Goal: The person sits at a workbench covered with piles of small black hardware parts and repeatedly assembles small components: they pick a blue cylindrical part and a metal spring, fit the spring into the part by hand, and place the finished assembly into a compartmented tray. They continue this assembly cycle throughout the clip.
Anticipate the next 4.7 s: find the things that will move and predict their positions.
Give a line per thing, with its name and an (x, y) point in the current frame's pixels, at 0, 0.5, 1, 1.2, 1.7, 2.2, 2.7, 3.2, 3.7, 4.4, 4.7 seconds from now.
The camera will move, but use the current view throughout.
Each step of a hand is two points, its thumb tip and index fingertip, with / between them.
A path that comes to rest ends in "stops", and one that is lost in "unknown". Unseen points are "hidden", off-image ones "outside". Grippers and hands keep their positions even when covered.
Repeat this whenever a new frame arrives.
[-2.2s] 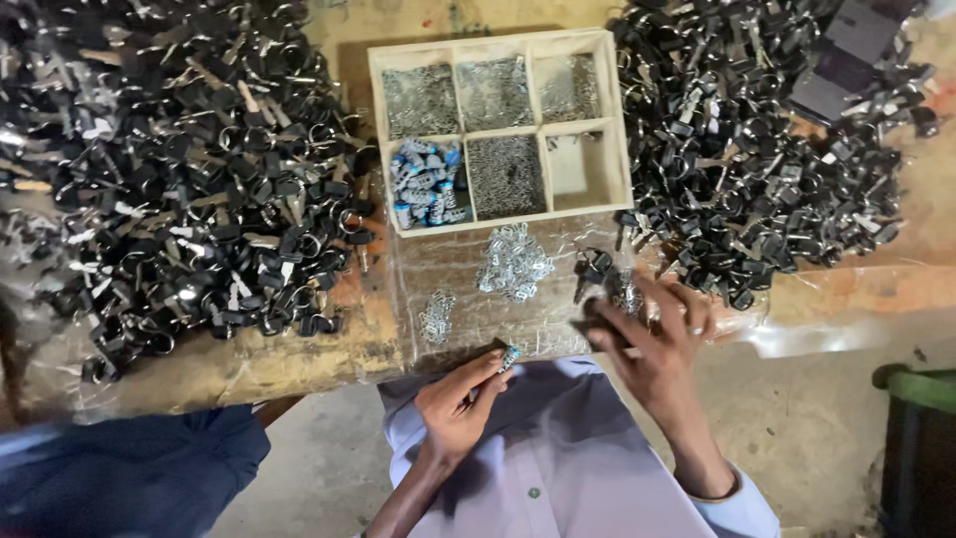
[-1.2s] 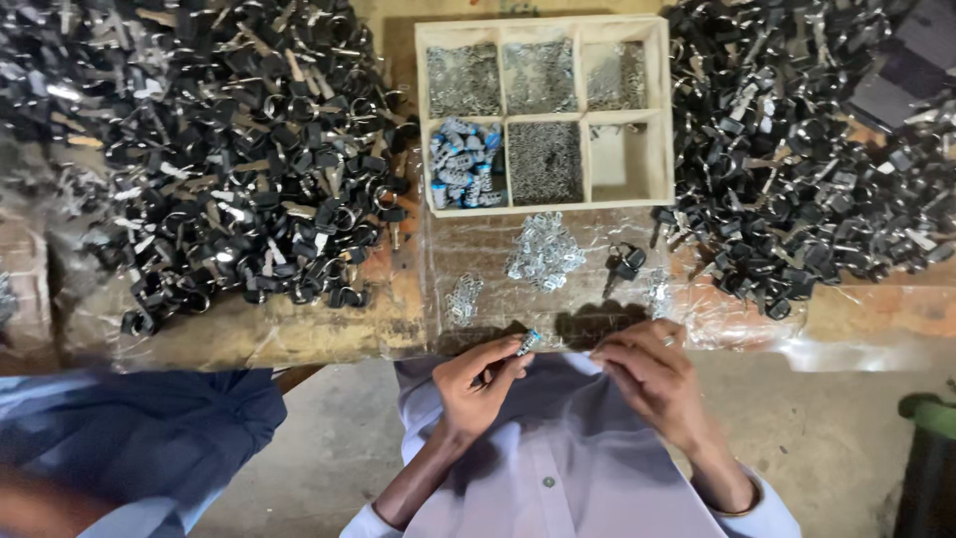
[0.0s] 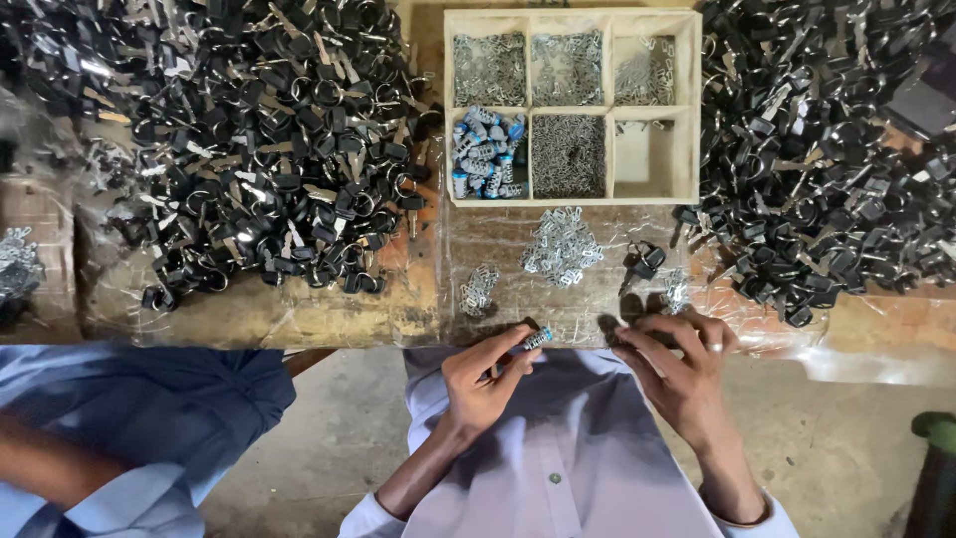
blue-tipped lock cylinder: (539, 338) (540, 336) (546, 335) (545, 337) (553, 355) (553, 351) (545, 334) (541, 368) hidden hidden hidden
black-headed keys on ring: (644, 263) (644, 263) (644, 263) (644, 263) (644, 263) (662, 274) (607, 328) (601, 366) hidden hidden hidden
black-headed keys on ring: hidden hidden hidden hidden hidden hidden hidden hidden hidden (787, 266) (663, 263)
left hand: (528, 355)/(520, 325) (530, 353)/(523, 322) (531, 349)/(532, 330) (533, 349)/(532, 332) (542, 367)/(545, 359) (540, 349)/(549, 338) (539, 339)/(539, 327) (539, 368)/(525, 349) (542, 374)/(534, 345) (505, 168)/(505, 140) (489, 138)/(507, 117)
right hand: (621, 356)/(624, 339) (619, 358)/(620, 331) (597, 355)/(597, 343) (563, 352)/(566, 340) (563, 372)/(569, 346) (656, 288)/(649, 270) (595, 341)/(599, 316) (573, 385)/(573, 374) (761, 224)/(780, 195) (812, 250)/(811, 234) (660, 273)/(660, 247)

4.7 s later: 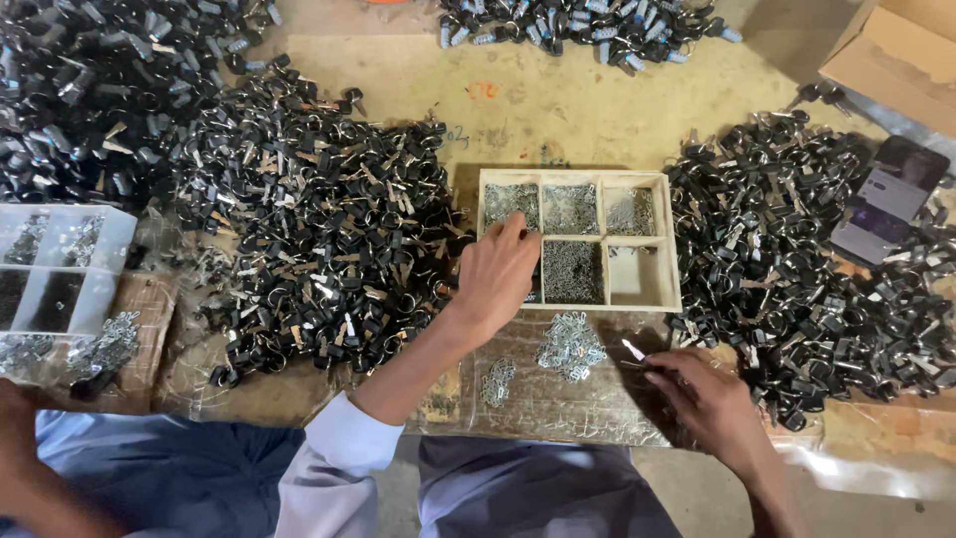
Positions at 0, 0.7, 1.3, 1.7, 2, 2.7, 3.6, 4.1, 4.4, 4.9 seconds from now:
blue-tipped lock cylinder: hidden (538, 256) (551, 266) (551, 272) (551, 275) (557, 275) (553, 282) (555, 283) (557, 283) (564, 281)
left hand: (509, 262)/(524, 247) (545, 272)/(541, 242) (546, 284)/(549, 258) (549, 288)/(547, 263) (549, 291)/(548, 268) (550, 292)/(552, 272) stops
right hand: (660, 380)/(658, 357) (566, 284)/(567, 269) (576, 267)/(574, 256) (570, 276)/(568, 260) (575, 283)/(569, 267) (574, 274)/(572, 264) (572, 286)/(559, 275) (580, 287)/(566, 277) (578, 288)/(566, 275) (582, 295)/(567, 271)

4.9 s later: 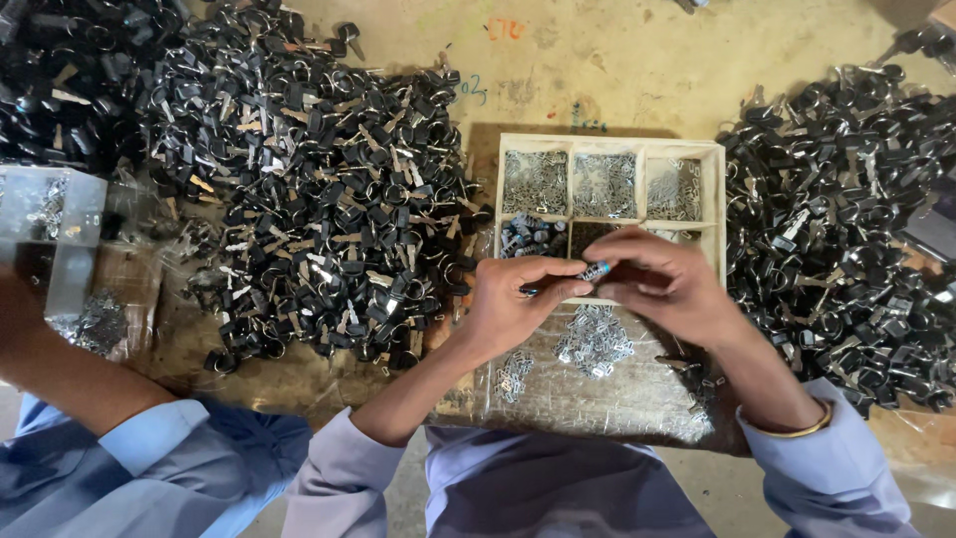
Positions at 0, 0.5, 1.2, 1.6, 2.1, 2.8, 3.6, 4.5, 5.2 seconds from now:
blue-tipped lock cylinder: (595, 272) (616, 267) (593, 272) (593, 273) (605, 271) (596, 276) (605, 268) (597, 274) (598, 273)
left hand: (579, 283)/(583, 263) (595, 281)/(601, 258) (588, 278)/(587, 256) (584, 279)/(586, 259) (586, 282)/(591, 261) (588, 287)/(586, 267) stops
right hand: (614, 287)/(599, 261) (633, 264)/(624, 243) (612, 274)/(602, 262) (606, 280)/(600, 266) (627, 258)/(622, 243) (612, 278)/(602, 264) (630, 266)/(614, 247) (627, 278)/(615, 263) (623, 277)/(611, 260)

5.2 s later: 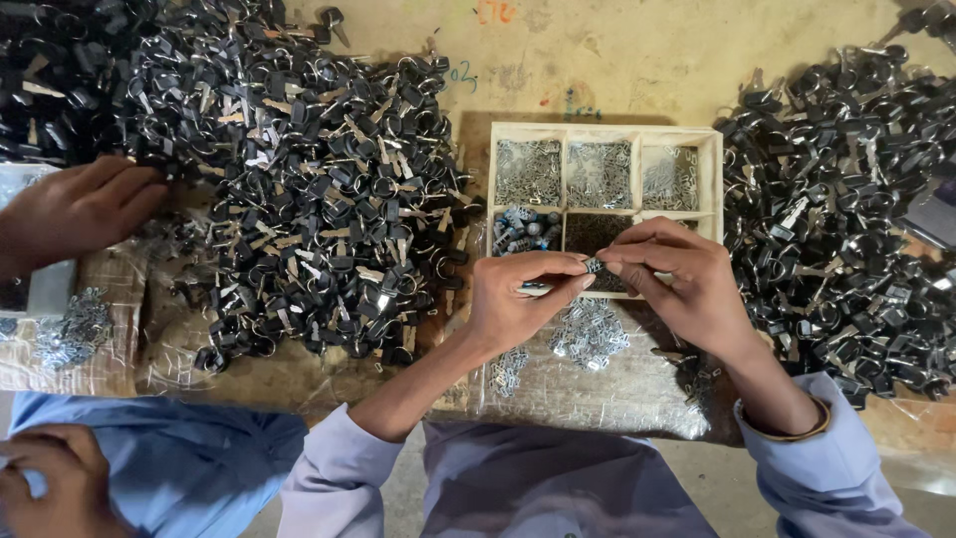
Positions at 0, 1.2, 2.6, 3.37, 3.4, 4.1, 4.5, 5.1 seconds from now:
blue-tipped lock cylinder: (593, 265) (591, 272) (551, 421) (556, 423) (556, 423) (554, 423) (566, 423) (558, 428)
left hand: (581, 277)/(582, 263) (576, 294)/(573, 272) (543, 437)/(539, 415) (548, 439)/(544, 419) (548, 439)/(544, 419) (548, 437)/(544, 415) (555, 442)/(551, 422) (549, 445)/(545, 425)
right hand: (618, 268)/(606, 251) (706, 362)/(708, 339) (598, 443)/(594, 427) (613, 409)/(614, 383) (618, 406)/(620, 380) (590, 448)/(582, 433) (577, 441)/(582, 430) (649, 447)/(677, 407)

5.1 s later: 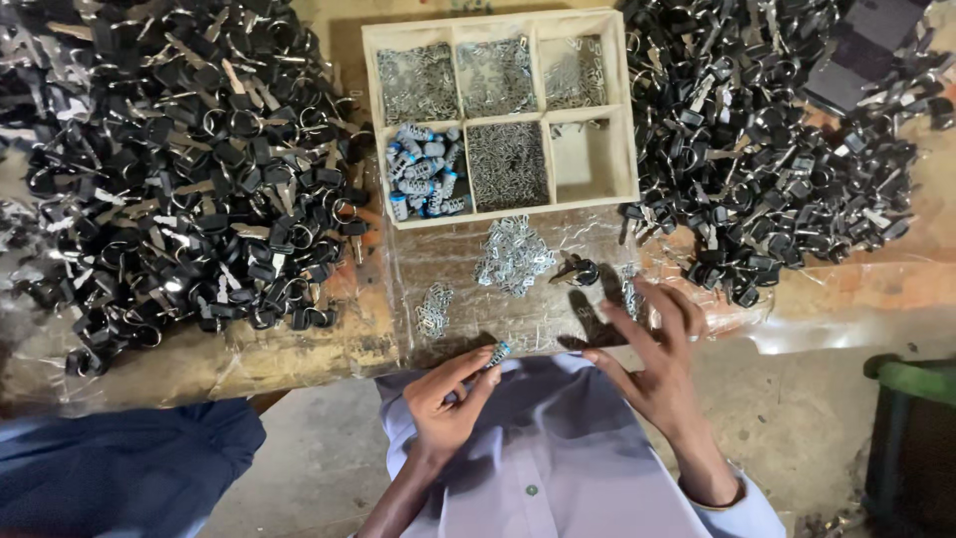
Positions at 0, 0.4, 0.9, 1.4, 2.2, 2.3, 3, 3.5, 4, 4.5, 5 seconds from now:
blue-tipped lock cylinder: (497, 353) (488, 351) (497, 348) (503, 353) (481, 345) (480, 346) (485, 343) (469, 350) (452, 351) (468, 349) (482, 352)
left hand: (492, 371)/(484, 352) (483, 370)/(475, 349) (494, 364)/(484, 344) (497, 371)/(488, 356) (478, 366)/(467, 346) (478, 366)/(467, 346) (482, 363)/(472, 343) (462, 372)/(452, 358) (451, 372)/(438, 352) (467, 370)/(456, 352) (479, 370)/(469, 352)
right hand: (587, 353)/(608, 310) (599, 365)/(588, 346) (527, 362)/(528, 350) (563, 352)/(571, 324) (577, 345)/(584, 325) (575, 361)/(573, 341) (503, 353)/(504, 342) (488, 336)/(472, 312) (476, 327)/(484, 288) (512, 365)/(512, 332) (547, 352)/(542, 346)

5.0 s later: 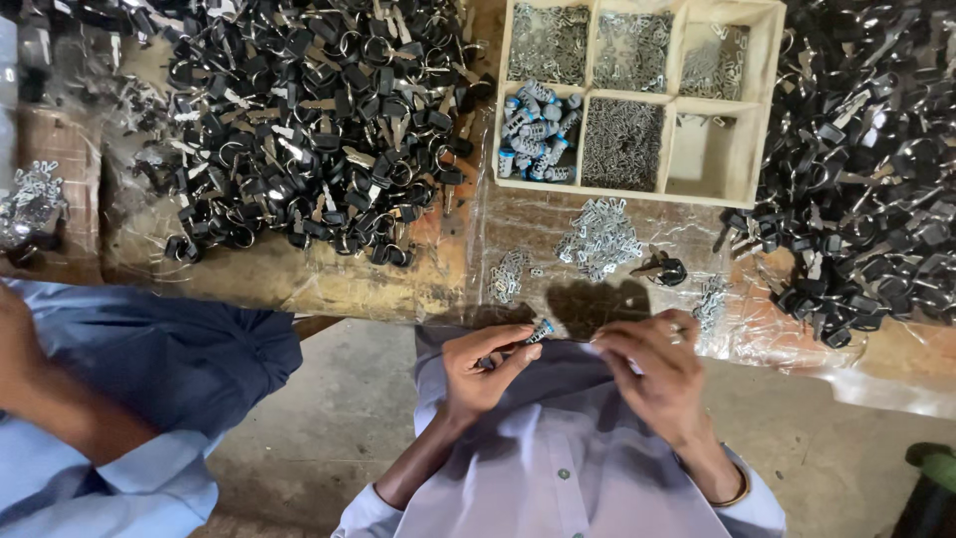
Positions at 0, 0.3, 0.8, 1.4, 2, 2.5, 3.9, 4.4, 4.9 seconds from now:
blue-tipped lock cylinder: (539, 332) (549, 330) (553, 328) (551, 327) (542, 323) (543, 322) (494, 332) (525, 346) (529, 339)
left hand: (532, 349)/(527, 329) (540, 347)/(537, 325) (543, 345)/(539, 324) (542, 344)/(536, 326) (534, 343)/(529, 326) (536, 341)/(531, 326) (484, 333)/(485, 319) (518, 346)/(523, 329) (520, 342)/(526, 328)
right hand: (604, 347)/(603, 339) (614, 331)/(616, 319) (566, 343)/(572, 316) (608, 321)/(607, 292) (604, 346)/(603, 333) (626, 292)/(631, 284) (524, 331)/(520, 297) outside outside

